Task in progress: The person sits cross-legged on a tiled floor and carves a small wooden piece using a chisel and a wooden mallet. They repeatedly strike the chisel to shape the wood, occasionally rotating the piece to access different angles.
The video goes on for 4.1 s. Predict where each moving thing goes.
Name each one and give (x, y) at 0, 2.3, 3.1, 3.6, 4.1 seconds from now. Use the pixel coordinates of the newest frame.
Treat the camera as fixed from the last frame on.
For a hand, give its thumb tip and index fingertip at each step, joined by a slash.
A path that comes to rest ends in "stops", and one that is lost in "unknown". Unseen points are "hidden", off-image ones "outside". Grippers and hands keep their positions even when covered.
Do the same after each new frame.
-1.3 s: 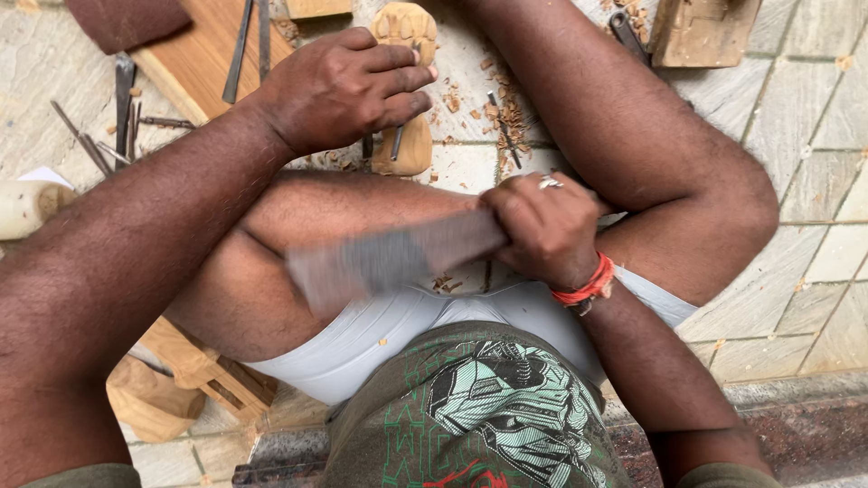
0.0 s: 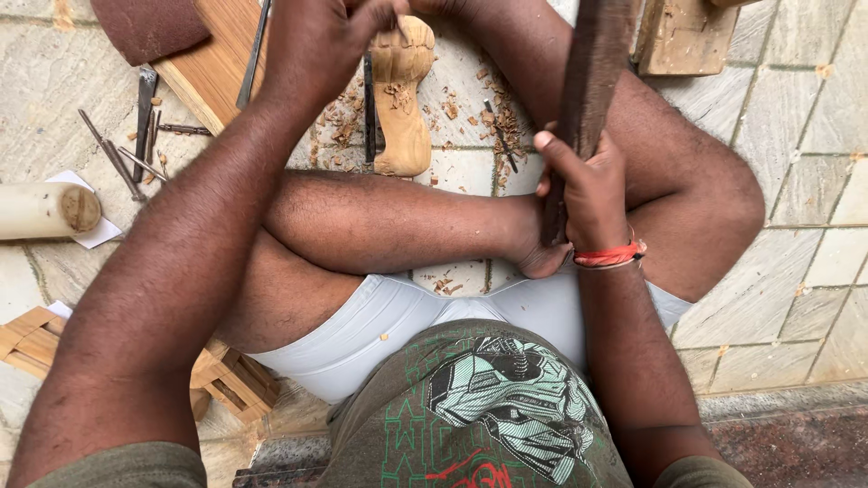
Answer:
dark wooden mallet: (591, 88) hidden (565, 59) (524, 67) (522, 73)
left hand: (395, 6)/(384, 16) (483, 113)/(478, 106) (511, 129)/(510, 118) (448, 73)/(447, 60) unknown

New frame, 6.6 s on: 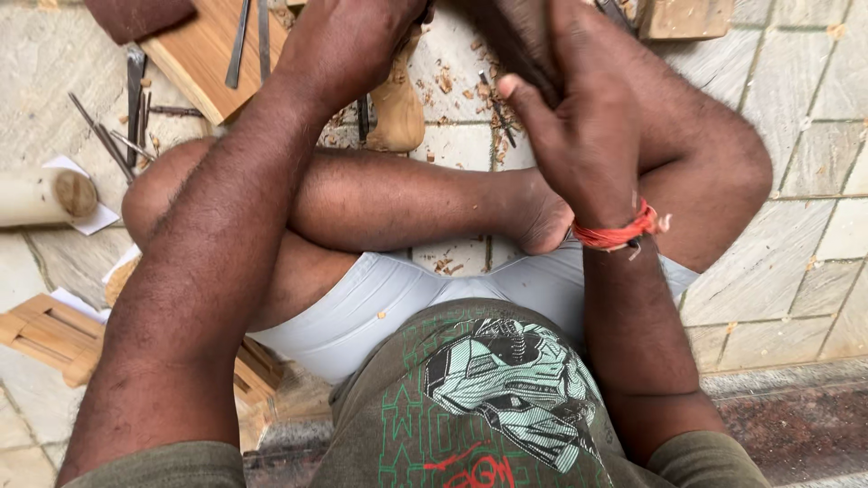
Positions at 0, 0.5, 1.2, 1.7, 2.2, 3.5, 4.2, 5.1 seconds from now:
dark wooden mallet: (515, 34) (515, 36) (533, 26) (598, 37) (650, 54) (668, 15) (670, 9) (661, 15)
small carved wooden paw: (396, 92) (396, 92) (396, 92) (396, 92) (396, 92) (430, 68) (436, 80) (445, 89)
thin dark metal chisel: hidden hidden hidden (379, 37) (334, 30) (304, 64) stops
right hand: (498, 84)/outside (501, 75)/(541, 9) (515, 55)/outside (569, 67)/outside (626, 74)/(650, 0) (670, 17)/outside (685, 1)/outside (682, 13)/(654, 3)

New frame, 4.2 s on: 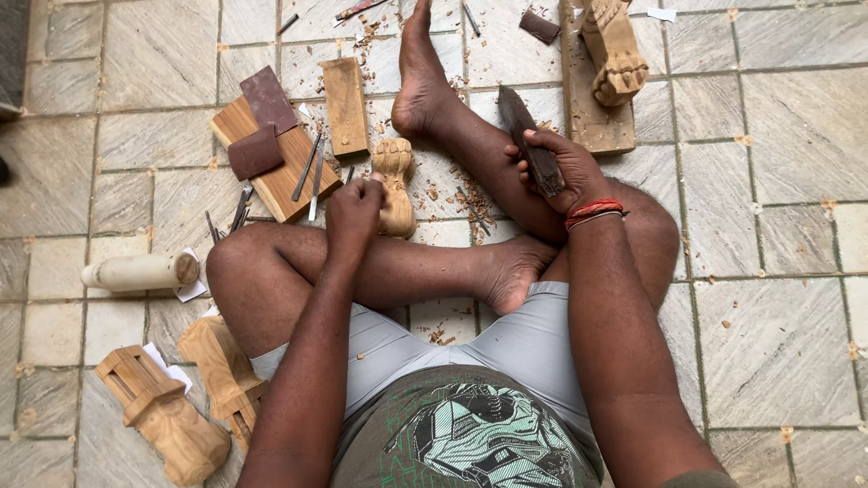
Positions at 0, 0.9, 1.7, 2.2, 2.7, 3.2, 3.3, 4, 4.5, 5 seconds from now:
dark wooden mallet: (529, 138) (526, 142) (519, 138) (514, 135) (505, 119) (493, 112) (493, 114) (483, 109) (488, 122) (464, 113)
small carved wooden paw: (393, 184) (392, 184) (393, 187) (393, 188) (373, 193) stops
flat steel chisel: (317, 183) (317, 183) (317, 183) (317, 183) (317, 183) (312, 171) (312, 170) (341, 130) (364, 139) (382, 136)
left hand: (385, 193)/(379, 198) (406, 200)/(398, 200) (429, 217)/(369, 193) (425, 222)/(378, 211) (281, 170)/(280, 168) (317, 194)/(298, 195) (315, 193)/(299, 192) (359, 142)/(356, 136) (384, 149)/(366, 136) (393, 151)/(380, 134)
right hand: (531, 132)/(527, 135) (532, 137)/(523, 139) (532, 139)/(525, 152) (528, 140)/(515, 147) (529, 129)/(507, 133) (518, 125)/(496, 133) (517, 125)/(496, 132) (504, 124)/(493, 130) (489, 130)/(489, 129) (450, 146)/(484, 88)

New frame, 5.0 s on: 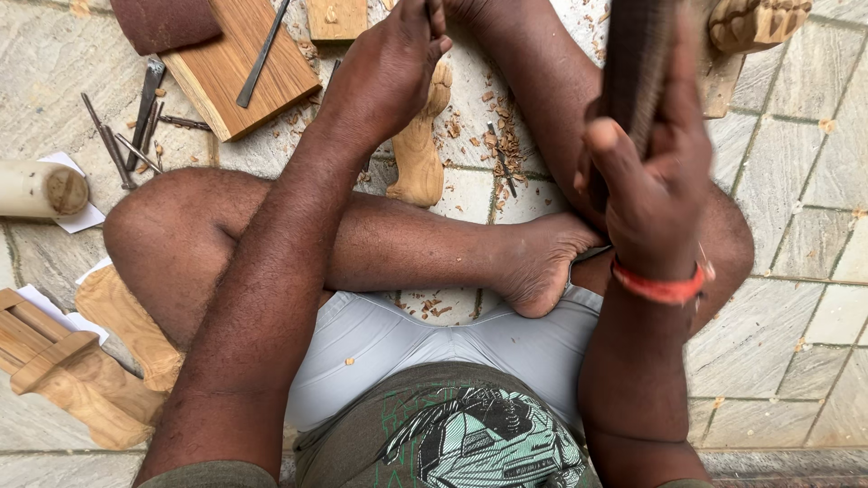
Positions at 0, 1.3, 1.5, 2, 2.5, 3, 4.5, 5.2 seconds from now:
dark wooden mallet: (635, 68) (623, 106) (532, 94) (613, 91) (610, 93) (548, 95) (639, 92) (613, 97)
flat steel chisel: (435, 16) (453, 48) (441, 52) (415, 60) (410, 42) hidden (340, 55) (380, 42)
left hand: (443, 44)/(429, 8) (449, 65)/(443, 36) (445, 58)/(436, 43) (407, 27)/(403, 48) (422, 36)/(416, 37) (433, 47)/(427, 30) (379, 56)/(378, 41) (397, 40)/(390, 40)
right hand: (597, 129)/(681, 24) (555, 181)/(655, 115) (528, 161)/(592, 92) (603, 133)/(639, 85) (599, 151)/(650, 86) (532, 164)/(591, 87) (627, 146)/(639, 103) (604, 145)/(621, 104)

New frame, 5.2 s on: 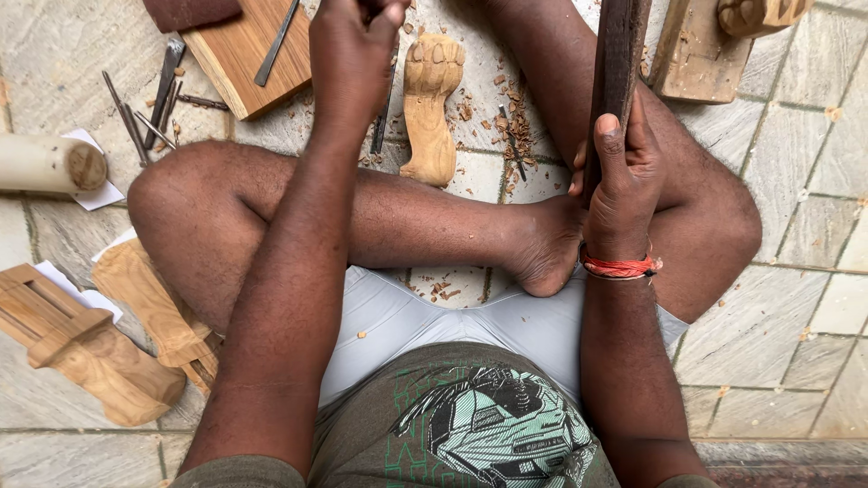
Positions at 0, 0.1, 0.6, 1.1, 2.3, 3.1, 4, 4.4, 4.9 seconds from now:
dark wooden mallet: (616, 68) (614, 66) (611, 65) (641, 59) (611, 73) (512, 73) (563, 84) (559, 86) (549, 87)
flat steel chisel: (380, 11) (406, 15) (413, 32) hidden hidden hidden hidden hidden hidden
left hand: (397, 9)/(389, 9) (402, 5)/(400, 19) (407, 12)/(414, 21) (418, 35)/(428, 17) (418, 30)/(427, 26) (419, 25)/(425, 24) (422, 33)/(428, 24) (426, 30)/(430, 23) (426, 25)/(428, 23)
right hand: (604, 117)/(624, 77) (602, 115)/(624, 77) (596, 115)/(618, 74) (595, 149)/(673, 75) (549, 151)/(625, 71) (518, 151)/(567, 81) (554, 155)/(615, 88) (541, 155)/(609, 95) (557, 180)/(610, 106)

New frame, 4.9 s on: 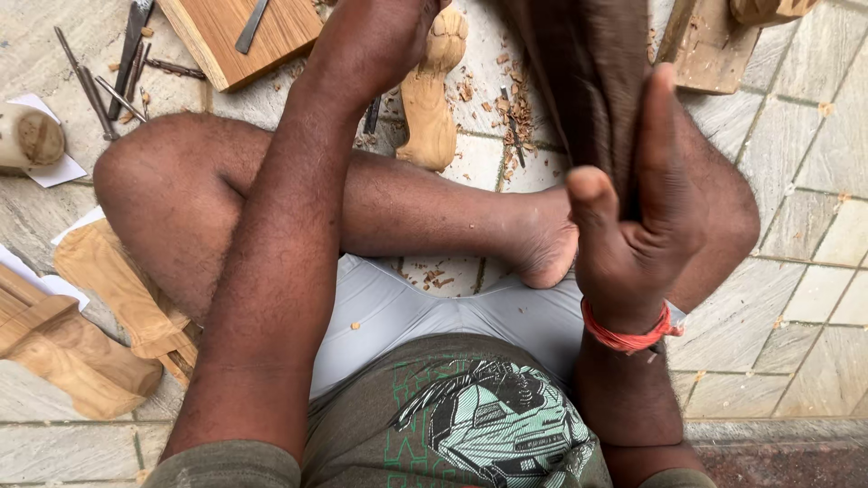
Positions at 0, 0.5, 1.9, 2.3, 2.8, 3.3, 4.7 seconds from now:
dark wooden mallet: (586, 81) (629, 64) (725, 76) (741, 94) (734, 98) (724, 96) (729, 88)
left hand: outside outside outside outside outside outside (400, 47)/outside
right hand: (589, 183)/(645, 106) (563, 161)/(675, 80) (675, 127)/(681, 107) (686, 141)/(697, 115) (679, 145)/(694, 118) (670, 141)/(693, 101) (677, 138)/(702, 93)

